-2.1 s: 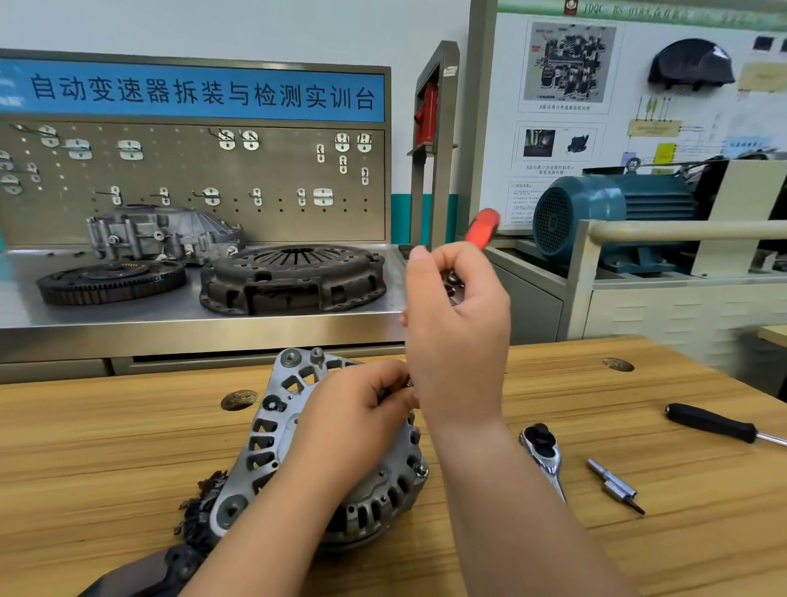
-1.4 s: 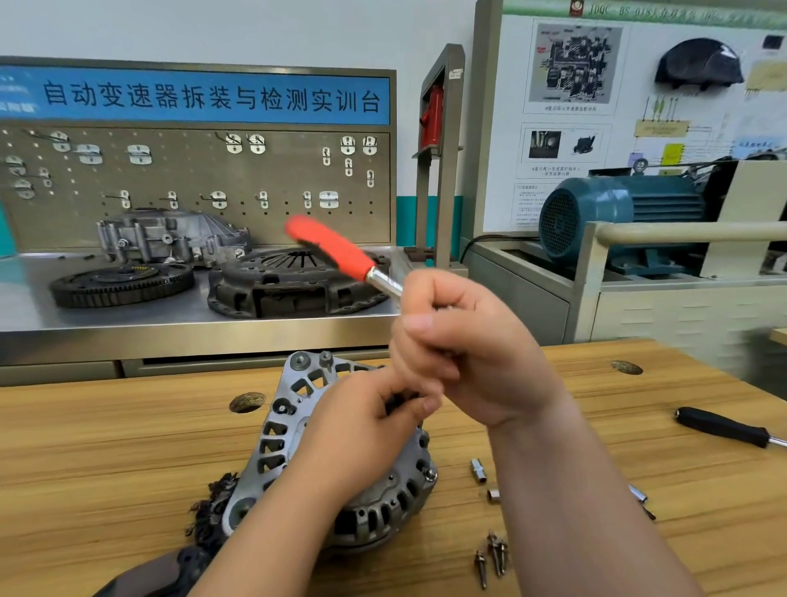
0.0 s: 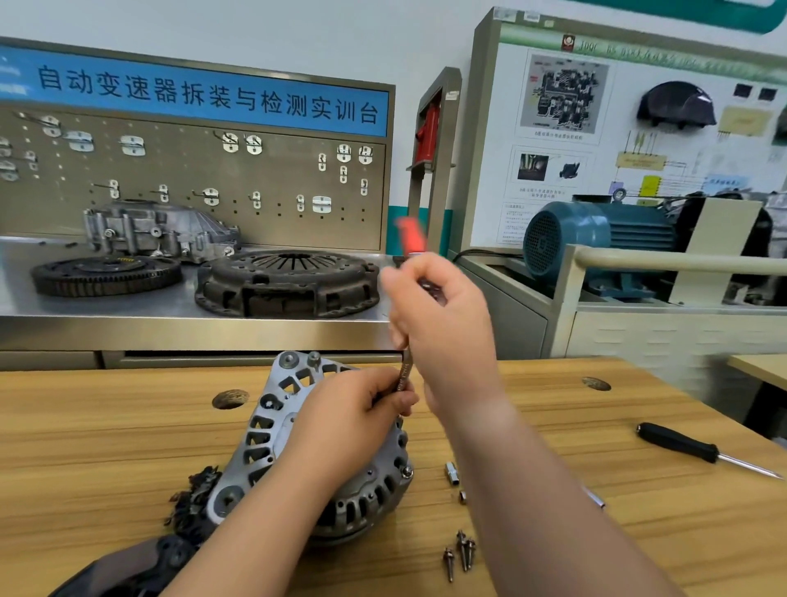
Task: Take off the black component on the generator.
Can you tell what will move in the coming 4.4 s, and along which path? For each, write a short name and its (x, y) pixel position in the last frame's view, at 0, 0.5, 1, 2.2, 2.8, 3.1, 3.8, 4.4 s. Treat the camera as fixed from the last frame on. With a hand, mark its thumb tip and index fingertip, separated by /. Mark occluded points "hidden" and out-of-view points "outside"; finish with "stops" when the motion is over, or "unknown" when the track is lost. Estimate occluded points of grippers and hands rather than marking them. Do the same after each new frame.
red-handled ratchet wrench with extension: (423, 278) (470, 292) (448, 291) (457, 295) (364, 291) (387, 274) (357, 282) (251, 238)
left hand: (410, 389)/(418, 401) (419, 392)/(426, 395) (417, 395)/(416, 412) (419, 392)/(423, 402) (416, 395)/(422, 413) (418, 397)/(410, 410) (409, 385)/(417, 407) (332, 337)/(344, 368)
right hand: (395, 287)/(412, 314) (422, 285)/(430, 317) (383, 305)/(410, 324) (393, 292)/(408, 325) (364, 308)/(399, 326) (362, 309)/(394, 336) (355, 298)/(391, 317) (368, 378)/(408, 413)

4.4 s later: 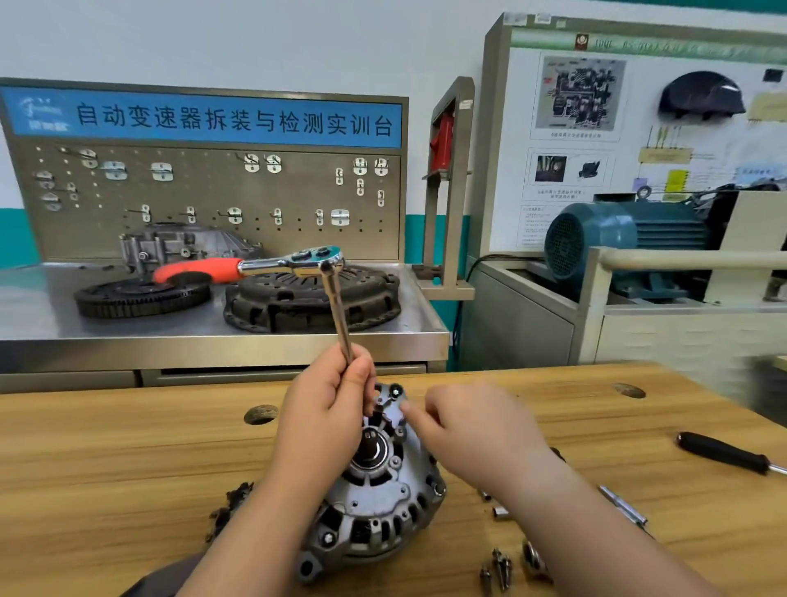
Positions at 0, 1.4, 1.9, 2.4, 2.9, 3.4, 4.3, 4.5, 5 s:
red-handled ratchet wrench with extension: (280, 263) (284, 275) (286, 275) (293, 276) (301, 280) (297, 279) (265, 286) (278, 299) (297, 294)
left hand: (360, 356)/(374, 387) (354, 362)/(363, 390) (354, 363)/(367, 390) (362, 364)/(371, 390) (363, 368)/(371, 392) (346, 358)/(353, 388) (341, 365)/(343, 396) (344, 374)/(349, 403) (373, 386)/(379, 411)
right hand: (397, 395)/(438, 429) (431, 413)/(425, 418) (427, 415)/(426, 415) (429, 412)/(423, 415) (421, 416)/(436, 437) (412, 430)/(437, 435) (446, 416)/(425, 414) (428, 428)/(419, 426) (411, 424)/(418, 433)

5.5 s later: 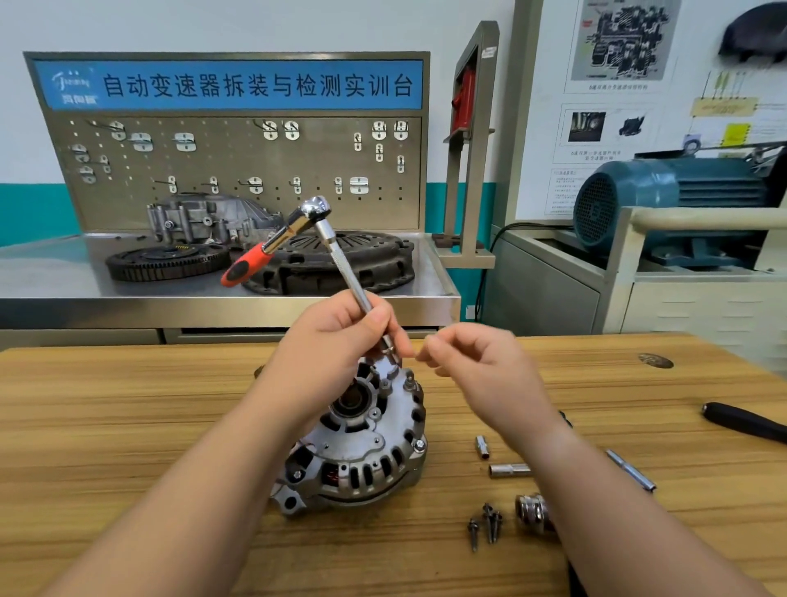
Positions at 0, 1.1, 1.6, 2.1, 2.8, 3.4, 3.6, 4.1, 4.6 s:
red-handled ratchet wrench with extension: (295, 225) (339, 246) (386, 283) (382, 270) (443, 252) (376, 270) (437, 251) (387, 250) (355, 270)
silver alternator: (347, 418) (347, 418) (364, 412) (360, 415) (345, 417) (333, 417) stops
left hand: (388, 306)/(406, 332) (422, 339)/(423, 351) (455, 359)/(448, 368) (441, 364)/(449, 371) (374, 357)/(416, 353) (421, 367)/(434, 373) (420, 366)/(434, 368) (418, 358)/(434, 370) (420, 367)/(427, 385)
right hand: (424, 342)/(414, 360) (415, 371)/(406, 367) (456, 266)/(436, 266) (362, 257)/(378, 286) (423, 218)/(415, 234) (348, 254)/(337, 281) (428, 222)/(418, 239) (378, 233)/(365, 247) (350, 289)/(327, 285)

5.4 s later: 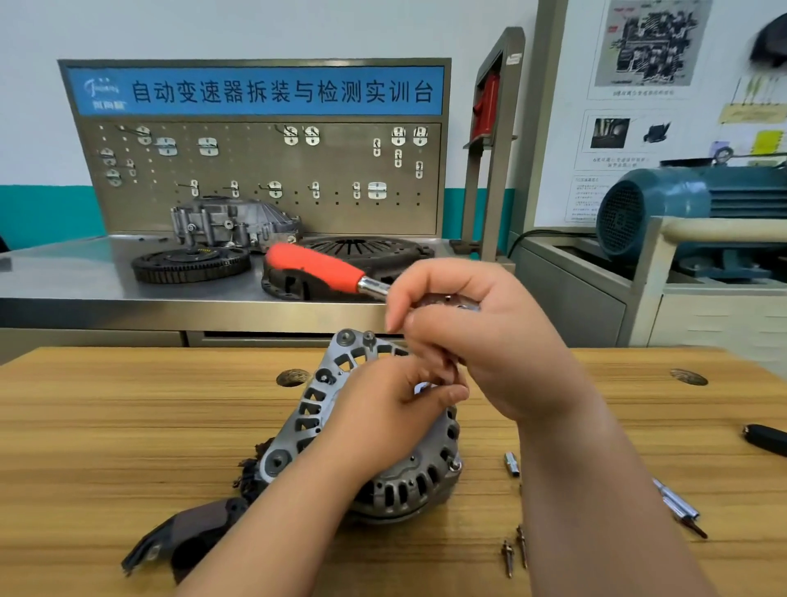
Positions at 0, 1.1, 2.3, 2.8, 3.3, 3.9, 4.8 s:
red-handled ratchet wrench with extension: (391, 292) (402, 300) (501, 256) (471, 254) (459, 249) (398, 292) (416, 285)
left hand: (464, 384)/(472, 421) (464, 381)/(477, 402) (455, 380)/(451, 413) (461, 382)/(475, 401) (455, 382)/(470, 406) (466, 379)/(478, 390) (463, 379)/(476, 392)
right hand: (408, 322)/(390, 324) (420, 321)/(419, 310) (444, 279)/(433, 274) (438, 277)/(436, 275) (425, 291)/(426, 284) (399, 307)/(390, 289) (413, 315)/(441, 296)

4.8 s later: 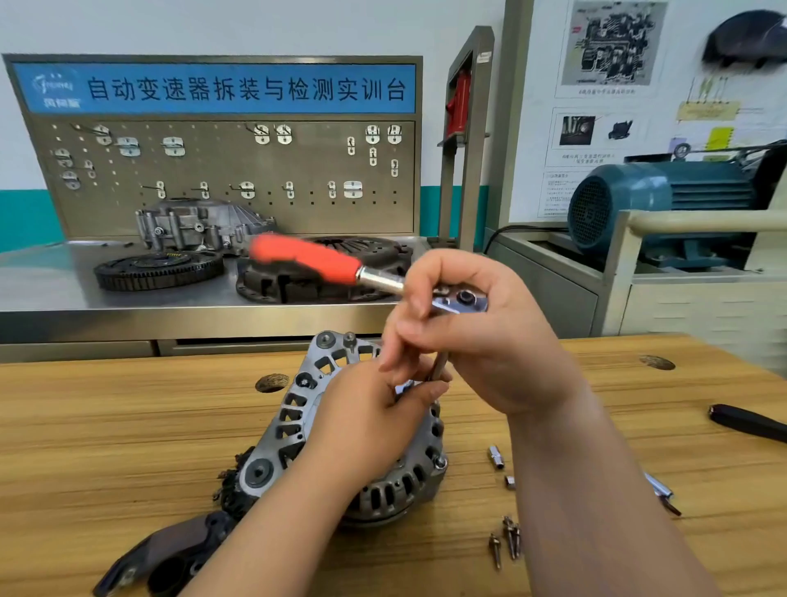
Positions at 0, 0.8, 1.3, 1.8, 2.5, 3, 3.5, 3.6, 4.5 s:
red-handled ratchet wrench with extension: (396, 284) (458, 260) (478, 253) (472, 251) (398, 261) (413, 248) (402, 254) (494, 254) (388, 284)
left hand: (446, 377)/(459, 389) (439, 379)/(462, 403) (443, 379)/(451, 394) (447, 378)/(458, 387) (441, 379)/(449, 396) (442, 381)/(452, 395) (441, 378)/(455, 398) (432, 380)/(462, 403) (450, 381)/(440, 410)
right hand: (394, 315)/(421, 294) (413, 288)/(431, 280) (414, 254)/(426, 294) (429, 263)/(445, 292) (390, 273)/(417, 298) (394, 269)/(418, 295) (400, 266)/(418, 295) (437, 244)/(439, 283) (380, 297)/(416, 316)

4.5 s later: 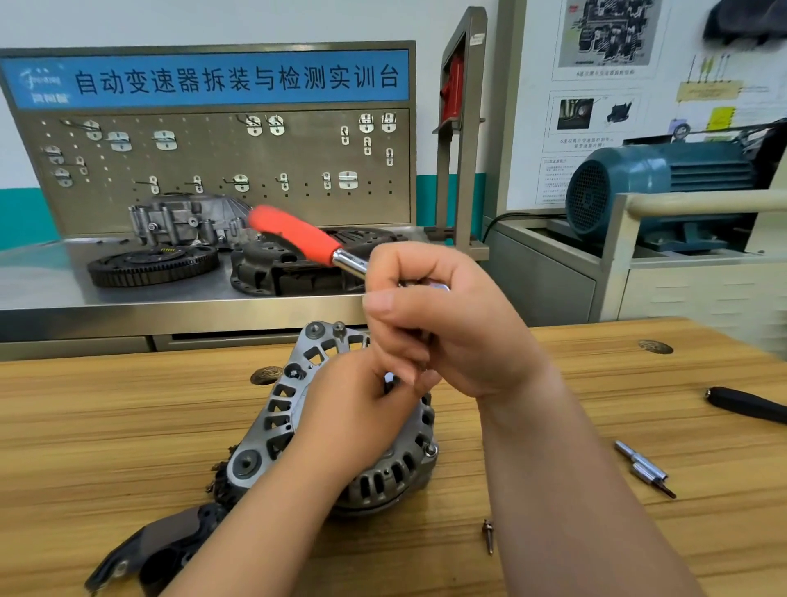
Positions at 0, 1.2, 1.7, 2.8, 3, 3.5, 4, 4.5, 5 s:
red-handled ratchet wrench with extension: (366, 268) (456, 232) (486, 234) (639, 215) (629, 218) (579, 227) (507, 245) (478, 251) (489, 251)
silver alternator: (341, 421) (341, 421) (341, 421) (343, 422) (343, 422) (361, 430) (351, 427) (348, 424) (353, 430)
left hand: (439, 368)/(428, 398) (421, 370)/(447, 389) (419, 374)/(450, 391) (423, 376)/(425, 373) (420, 383)/(426, 379) (370, 418)/(390, 406) (329, 414)/(289, 369) (314, 390)/(304, 357) (346, 426)/(348, 426)
right hand: (359, 282)/(395, 301) (390, 241)/(415, 273) (444, 217)/(450, 261) (628, 150)/(660, 192) (612, 155)/(650, 196) (558, 168)/(590, 200) (483, 198)/(512, 223) (455, 204)/(483, 231) (464, 200)/(489, 225)

